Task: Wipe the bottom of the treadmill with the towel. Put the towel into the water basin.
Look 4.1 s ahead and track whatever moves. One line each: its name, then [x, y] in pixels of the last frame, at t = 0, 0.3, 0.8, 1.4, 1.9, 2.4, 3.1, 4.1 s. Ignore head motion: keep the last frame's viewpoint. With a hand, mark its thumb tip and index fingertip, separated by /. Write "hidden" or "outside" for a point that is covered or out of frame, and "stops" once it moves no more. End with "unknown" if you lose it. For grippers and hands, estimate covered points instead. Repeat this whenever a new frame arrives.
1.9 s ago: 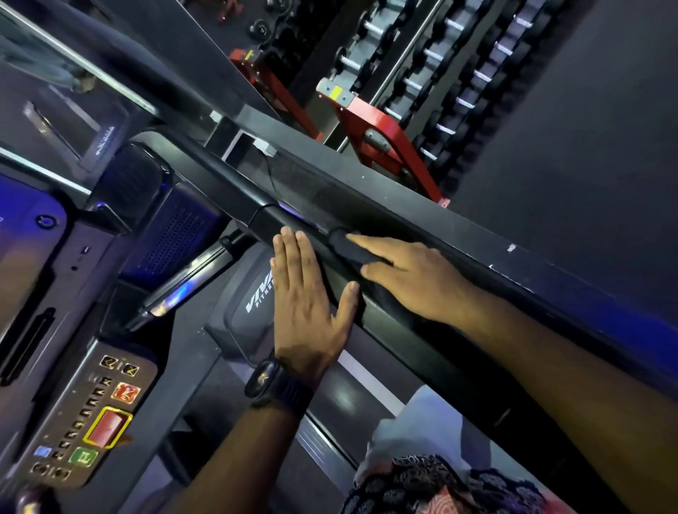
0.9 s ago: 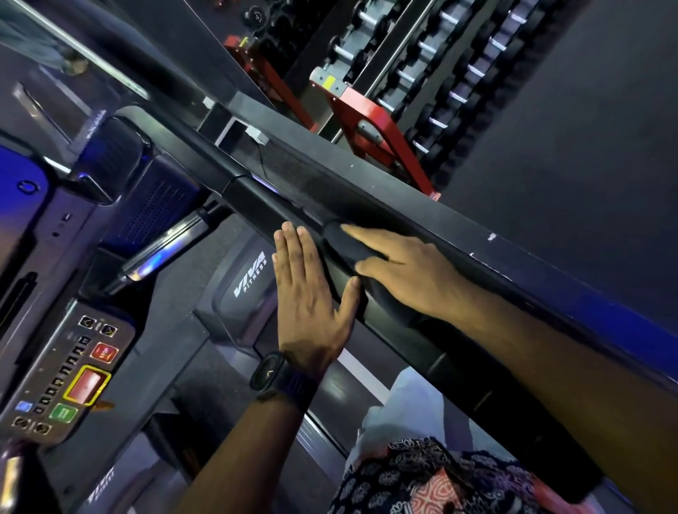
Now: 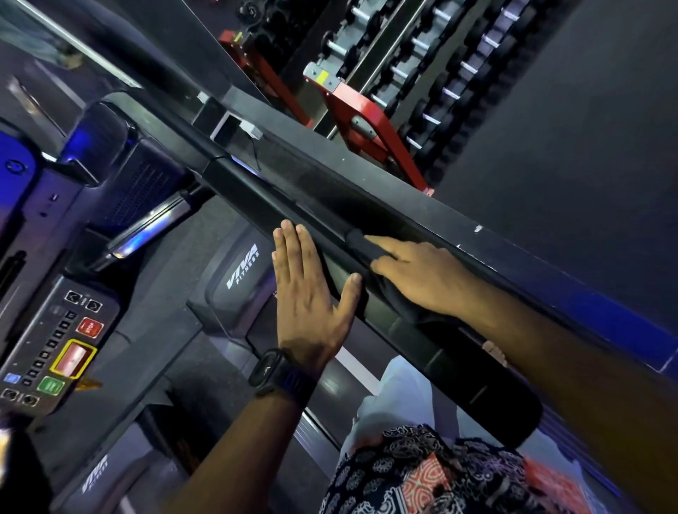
dark folded towel: [388, 282] [401, 291] [395, 298] [415, 313] [470, 345] [463, 356] [527, 393] outside
left hand: [356, 267]/[300, 227] [369, 279]/[312, 236] [386, 293]/[327, 250] [403, 310]/[344, 263] [439, 335]/[371, 285] [462, 351]/[392, 299] [512, 391]/[438, 329] outside
right hand: [367, 259]/[355, 225] [385, 267]/[374, 236] [389, 281]/[375, 244] [408, 298]/[394, 256] [452, 312]/[436, 288] [463, 337]/[441, 290] [499, 348]/[480, 341] outside/[642, 502]

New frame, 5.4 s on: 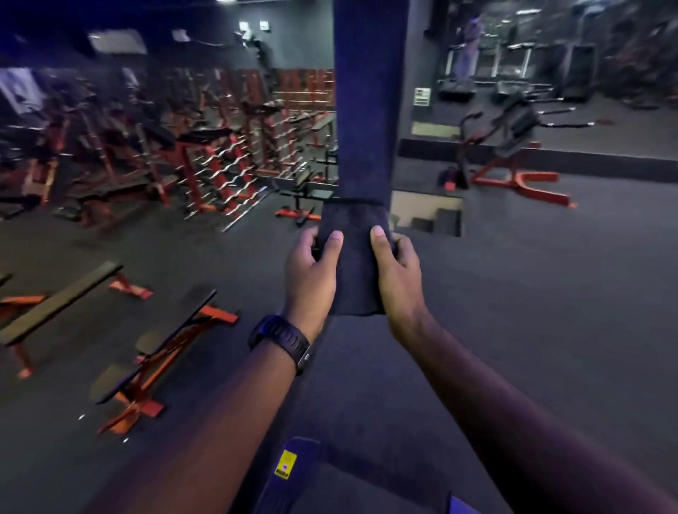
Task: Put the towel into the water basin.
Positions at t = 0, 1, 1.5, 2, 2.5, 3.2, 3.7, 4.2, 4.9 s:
dark folded towel: [355, 256] [479, 176] [536, 201] [624, 200] outside outside outside outside outside
left hand: [343, 229]/[344, 231] [474, 156]/[473, 158] [533, 186]/[535, 187] [628, 183]/[633, 186] outside outside outside outside outside
right hand: [380, 226]/[376, 238] [500, 160]/[499, 170] [553, 190]/[554, 197] [645, 187]/[650, 198] outside outside outside outside outside

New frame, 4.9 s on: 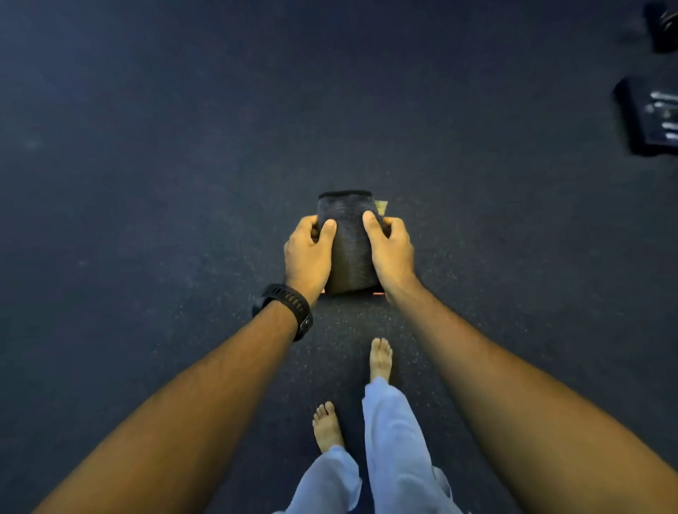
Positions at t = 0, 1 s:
dark folded towel: [349, 242] [338, 266]
left hand: [329, 219]/[328, 220] [335, 258]/[330, 260]
right hand: [367, 211]/[370, 224] [344, 255]/[352, 259]

